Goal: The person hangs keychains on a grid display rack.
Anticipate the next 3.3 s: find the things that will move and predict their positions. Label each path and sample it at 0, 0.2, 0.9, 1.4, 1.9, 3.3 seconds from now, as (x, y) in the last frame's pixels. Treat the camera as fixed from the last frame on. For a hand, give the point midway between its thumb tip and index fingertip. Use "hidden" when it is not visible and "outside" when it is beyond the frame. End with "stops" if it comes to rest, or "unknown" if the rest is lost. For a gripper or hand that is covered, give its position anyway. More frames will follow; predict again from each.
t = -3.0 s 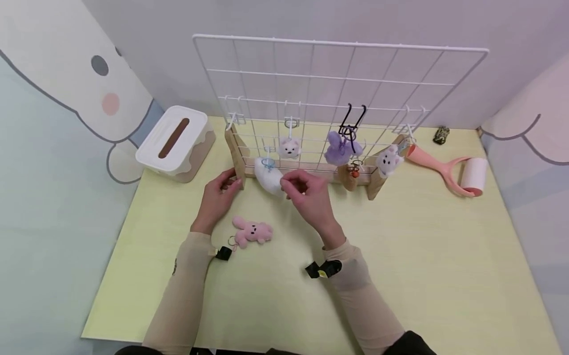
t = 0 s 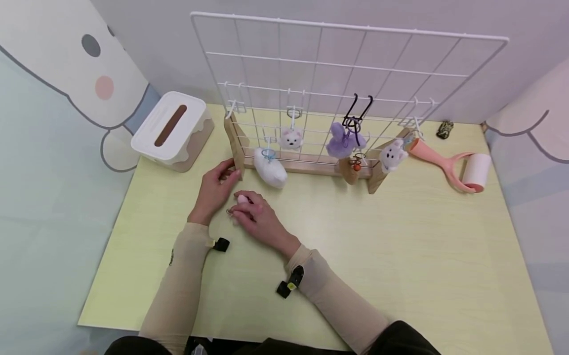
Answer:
pink plush bunny keychain: (242, 203) (243, 201) (239, 208) (225, 193) (227, 160) (241, 134)
right hand: (230, 215) (230, 213) (233, 206) (228, 185) (227, 143) (263, 158)

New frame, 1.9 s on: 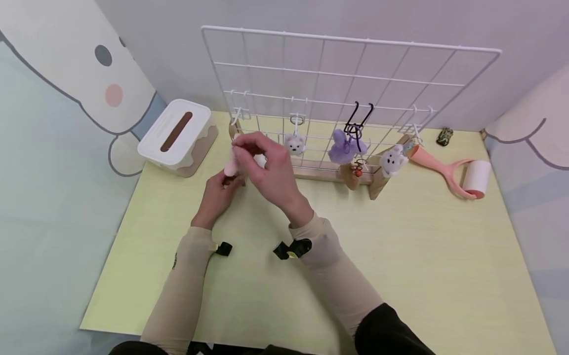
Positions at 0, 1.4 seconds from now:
pink plush bunny keychain: (232, 164) (246, 139)
right hand: (233, 147) (267, 163)

